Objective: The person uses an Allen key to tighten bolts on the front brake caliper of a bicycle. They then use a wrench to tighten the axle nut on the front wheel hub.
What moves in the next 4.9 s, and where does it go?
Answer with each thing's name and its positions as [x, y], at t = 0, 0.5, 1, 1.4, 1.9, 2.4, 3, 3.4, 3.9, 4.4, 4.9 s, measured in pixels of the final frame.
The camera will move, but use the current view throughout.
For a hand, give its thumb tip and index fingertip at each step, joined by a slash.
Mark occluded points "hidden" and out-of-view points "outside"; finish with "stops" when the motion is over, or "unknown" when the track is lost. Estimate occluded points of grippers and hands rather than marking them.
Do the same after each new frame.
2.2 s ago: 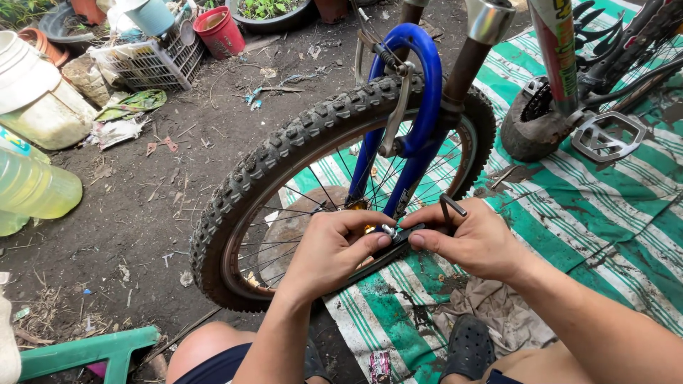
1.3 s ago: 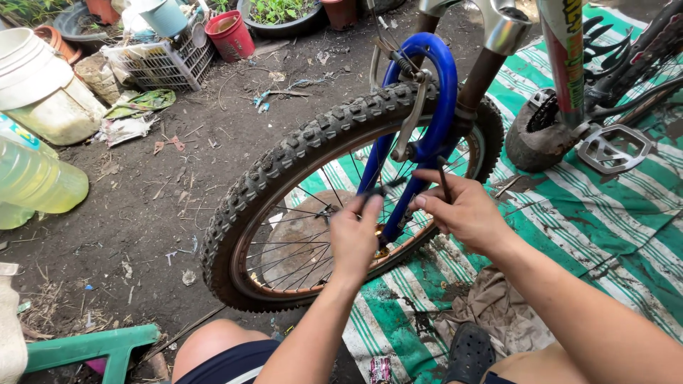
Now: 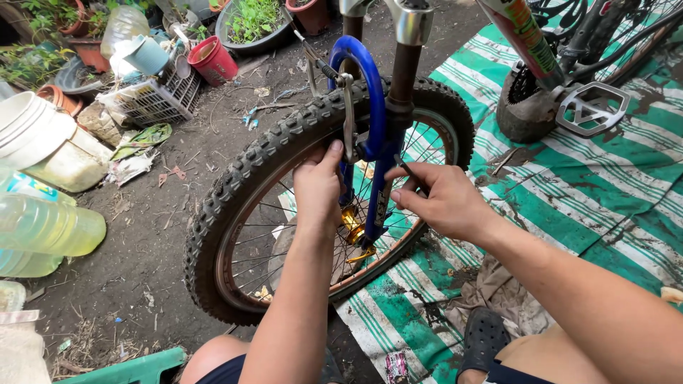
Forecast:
black L-shaped Allen key: [411, 176] [365, 165] [374, 162] [365, 151] [369, 153] [372, 165] [372, 160] [367, 166] [360, 168] stops
left hand: [341, 138]/[341, 140] [335, 137]/[341, 151] [330, 138]/[356, 139] [339, 143]/[360, 140] [337, 141]/[368, 140] [356, 145]/[371, 159] [344, 131]/[357, 160] [329, 130]/[356, 159] [343, 145]/[358, 163] [350, 145]/[361, 146] [346, 147]/[362, 139]
right hand: [398, 192]/[385, 177] [367, 177]/[354, 139] [374, 163]/[361, 140] [364, 142]/[366, 138] [374, 144]/[372, 142] [371, 144]/[368, 146] [375, 145]/[368, 143] [370, 143]/[365, 146] [363, 141]/[362, 150] stops

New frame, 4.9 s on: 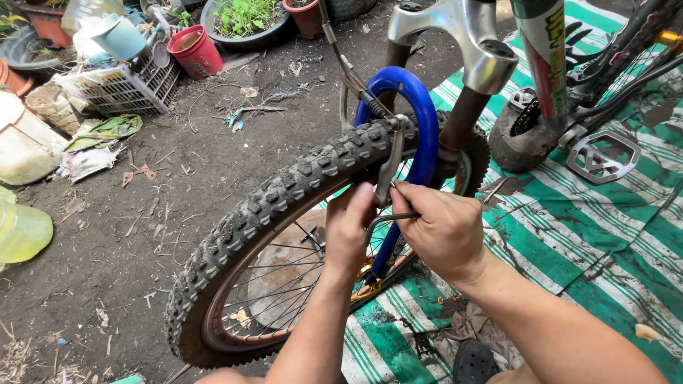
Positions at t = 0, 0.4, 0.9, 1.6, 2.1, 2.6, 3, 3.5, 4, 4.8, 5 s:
black L-shaped Allen key: [388, 218] [387, 224] [404, 247] [383, 219] [386, 223] [391, 223] stops
left hand: [372, 189]/[387, 179] [349, 188]/[372, 195] [373, 186]/[388, 189] [386, 198]/[387, 198] [388, 198]/[384, 206] [390, 199]/[387, 200] [387, 193]/[386, 199] [387, 197]/[387, 196] [387, 200]/[387, 187] [394, 199]/[395, 181] [393, 199]/[394, 178]
right hand: [394, 185]/[396, 193] [395, 189]/[398, 193] [411, 208]/[399, 199] [390, 189]/[393, 188] [388, 185]/[392, 190] [390, 186]/[393, 194] stops

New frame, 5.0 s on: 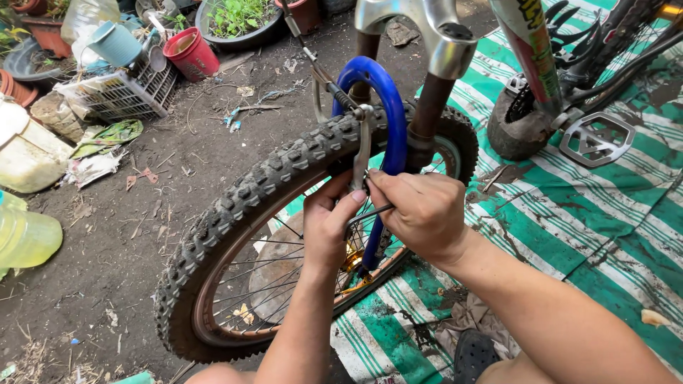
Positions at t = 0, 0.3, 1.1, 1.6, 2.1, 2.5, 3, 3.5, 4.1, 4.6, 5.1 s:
black L-shaped Allen key: [369, 214] [394, 224] [456, 190] [446, 195] [442, 197] [443, 196] [443, 196] [442, 198] [453, 201] [449, 243] [391, 301]
small silver nut: [367, 175] [373, 182] hidden hidden hidden hidden hidden hidden hidden [352, 296] [372, 303]
small silver washer: hidden hidden hidden hidden hidden hidden hidden hidden hidden [342, 290] [358, 298]
left hand: [370, 188]/[372, 167] [367, 189]/[371, 165] [359, 190]/[358, 166] [356, 186]/[357, 167] [359, 187]/[362, 169] [359, 187]/[363, 171] [364, 188]/[365, 168] [359, 189]/[363, 168] [327, 204]/[348, 223] [333, 255]/[371, 269] [343, 267]/[383, 273]
right hand: [370, 174]/[377, 184] [380, 185]/[381, 187] [462, 175]/[448, 169] [452, 187]/[434, 181] [448, 187]/[429, 183] [451, 189]/[430, 185] [451, 190]/[429, 189] [451, 191]/[429, 191] [456, 197]/[433, 193] [430, 242]/[406, 244] [365, 305]/[358, 299]

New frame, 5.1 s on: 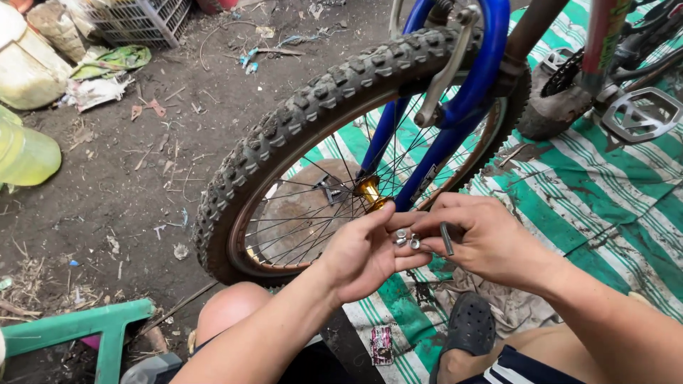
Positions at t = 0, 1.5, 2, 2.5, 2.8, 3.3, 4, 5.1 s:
black L-shaped Allen key: [446, 238] [424, 230] [417, 235] [415, 235] [412, 232] [417, 225] [418, 223] [456, 205]
small silver nut: [414, 243] [412, 239] [410, 241] [408, 244] [408, 245] [409, 244] [411, 245] [442, 230]
left hand: [390, 205]/[428, 216] [405, 237]/[427, 216] [405, 238]/[425, 216] [406, 238]/[424, 214] [405, 240]/[423, 215] [405, 242]/[426, 217] [405, 245]/[430, 217] [412, 248]/[436, 226]
right hand: [417, 240]/[410, 233] [421, 235]/[411, 233] [410, 242]/[403, 236] [411, 242]/[409, 243] [412, 246]/[411, 243] [414, 250]/[419, 245] [416, 249]/[419, 246] [444, 237]/[447, 231]

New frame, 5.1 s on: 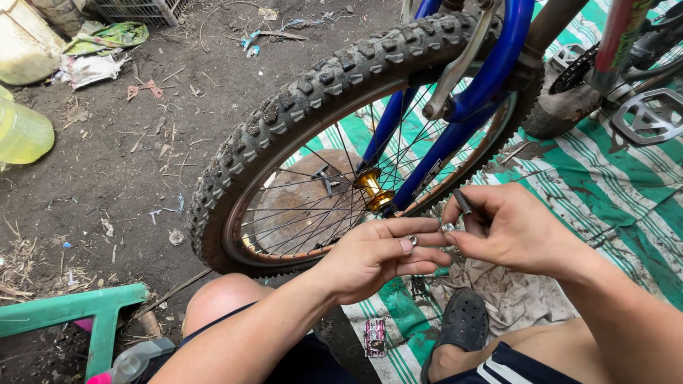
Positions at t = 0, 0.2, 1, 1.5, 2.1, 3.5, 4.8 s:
black L-shaped Allen key: [464, 204] [469, 200] [492, 182] [497, 182] [497, 183] [504, 152] [533, 175]
small silver nut: [448, 228] [452, 224] [478, 226] [486, 229] [476, 229] [471, 176] [496, 191]
small silver washer: [412, 240] [413, 240] [417, 239] [420, 239] [421, 232] [424, 173] hidden
left hand: [416, 246]/[441, 224] [416, 248]/[434, 225] [418, 244]/[427, 234] [419, 239]/[428, 226] [417, 233]/[421, 227] [422, 174]/[426, 165] [450, 101]/[443, 106]
right hand: [450, 236]/[453, 230] [452, 233]/[454, 225] [489, 233]/[475, 219] [495, 237]/[473, 218] [483, 239]/[469, 218] [476, 185]/[477, 169] [497, 200]/[495, 187]

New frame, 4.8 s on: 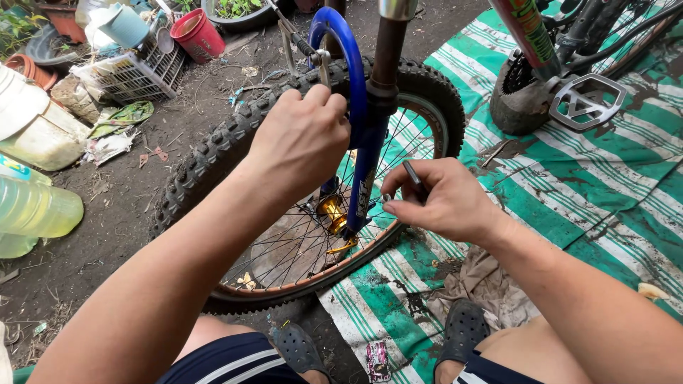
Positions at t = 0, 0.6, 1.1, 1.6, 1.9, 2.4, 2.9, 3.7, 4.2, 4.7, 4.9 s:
black L-shaped Allen key: [414, 179] [396, 175] [386, 205] [394, 181] [391, 182] [393, 195] [400, 189] [341, 148] [394, 165] [396, 234] [392, 246]
small silver nut: [386, 198] [370, 215] [351, 206] [358, 207] [358, 214] [360, 222] [370, 199] hidden hidden [406, 240] [404, 251]
small silver washer: hidden [363, 212] [349, 205] [354, 206] [353, 213] hidden hidden hidden hidden hidden hidden
left hand: [333, 130]/[330, 135] [357, 216]/[361, 201] [345, 205]/[347, 198] [350, 210]/[348, 198] [351, 218]/[346, 205] [350, 227]/[348, 222] [319, 187]/[324, 190] [307, 123]/[319, 142] [312, 124]/[316, 153] [311, 138]/[312, 166] [312, 153]/[311, 170]
right hand: [389, 206]/[385, 195] [372, 219]/[369, 209] [354, 205]/[350, 195] [364, 206]/[359, 203] [363, 212]/[358, 207] [368, 221]/[358, 216] [372, 204]/[370, 193] [341, 128]/[342, 125] [381, 148]/[379, 135] [407, 244]/[404, 235] [406, 253]/[402, 247]

